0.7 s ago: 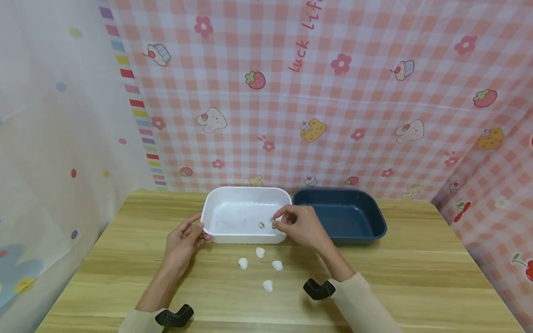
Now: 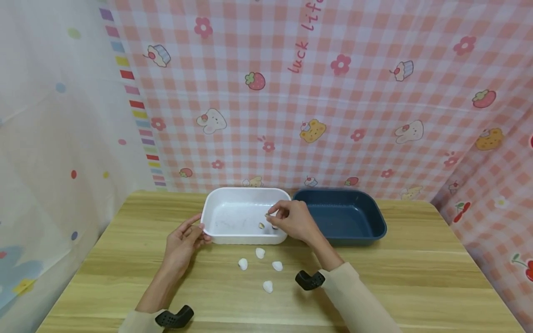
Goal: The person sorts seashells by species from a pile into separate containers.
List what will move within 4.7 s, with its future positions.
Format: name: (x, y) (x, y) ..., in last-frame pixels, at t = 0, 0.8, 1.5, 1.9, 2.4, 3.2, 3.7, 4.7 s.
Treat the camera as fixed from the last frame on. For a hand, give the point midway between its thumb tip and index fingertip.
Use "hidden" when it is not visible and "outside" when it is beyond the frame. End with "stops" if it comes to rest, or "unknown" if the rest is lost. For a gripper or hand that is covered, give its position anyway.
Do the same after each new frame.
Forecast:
right hand: (266, 214) (274, 214) (288, 228) (297, 238) (306, 255) (323, 281) stops

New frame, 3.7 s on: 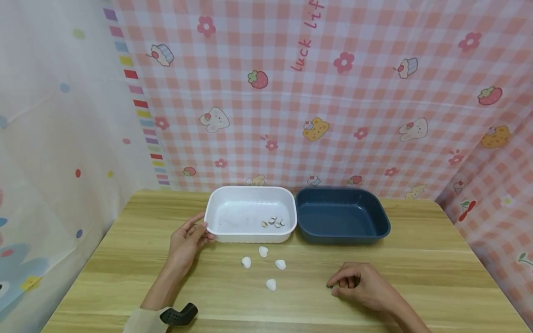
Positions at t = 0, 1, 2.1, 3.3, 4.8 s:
small dark-striped seashell: (330, 286) (330, 286) (317, 266) (296, 238) (273, 218)
right hand: (326, 283) (325, 281) (314, 262) (293, 236) (271, 217)

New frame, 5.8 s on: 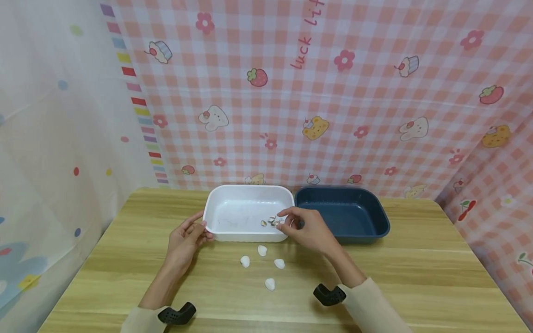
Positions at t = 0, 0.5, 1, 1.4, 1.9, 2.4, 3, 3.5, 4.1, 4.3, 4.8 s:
white clam shell: (279, 264) (279, 264) (279, 264) (279, 264) (279, 264) (280, 264) (280, 263) (282, 257) (288, 246) (290, 241) (299, 230)
right hand: (275, 220) (279, 236) (278, 251) (278, 258) (278, 261) (279, 262) (278, 260) (280, 254) (286, 243) (288, 239) (296, 228)

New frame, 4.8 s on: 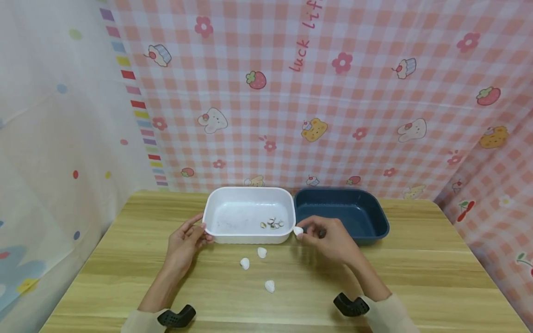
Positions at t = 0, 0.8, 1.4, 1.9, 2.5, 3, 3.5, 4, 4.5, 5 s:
white clam shell: (298, 231) (310, 215) (315, 211) (314, 219) stops
right hand: (295, 230) (305, 215) (310, 211) (313, 211) (308, 216) (298, 228) (286, 242) (276, 259) (269, 275) (269, 280)

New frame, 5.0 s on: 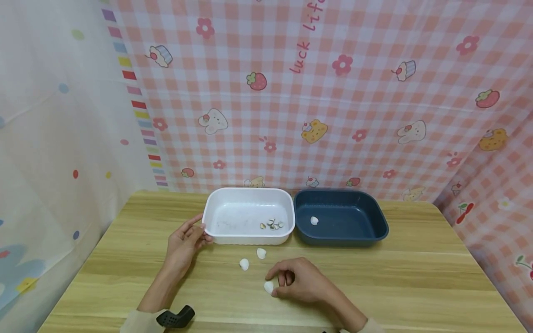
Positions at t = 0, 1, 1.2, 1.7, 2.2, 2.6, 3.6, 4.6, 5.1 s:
white clam shell: (269, 287) (270, 280) (271, 274) (278, 258) (291, 241) (300, 230) (312, 218) (309, 229) (309, 229)
right hand: (269, 281) (269, 276) (270, 272) (278, 256) (289, 239) (297, 230) (308, 217) (306, 217) (293, 227)

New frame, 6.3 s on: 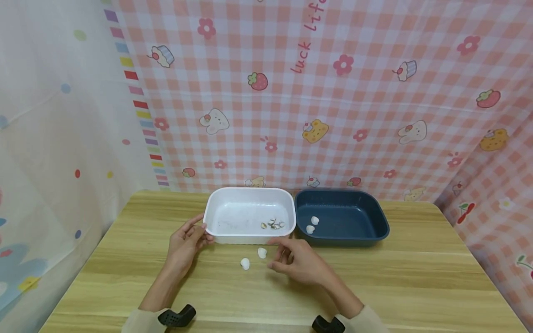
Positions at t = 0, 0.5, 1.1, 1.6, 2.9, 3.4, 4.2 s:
white clam shell: (262, 253) (262, 253) (262, 261) (262, 263) (289, 242) (303, 231) (321, 220)
right hand: (265, 251) (261, 253) (262, 258) (263, 259) (287, 240) (300, 231) (317, 220)

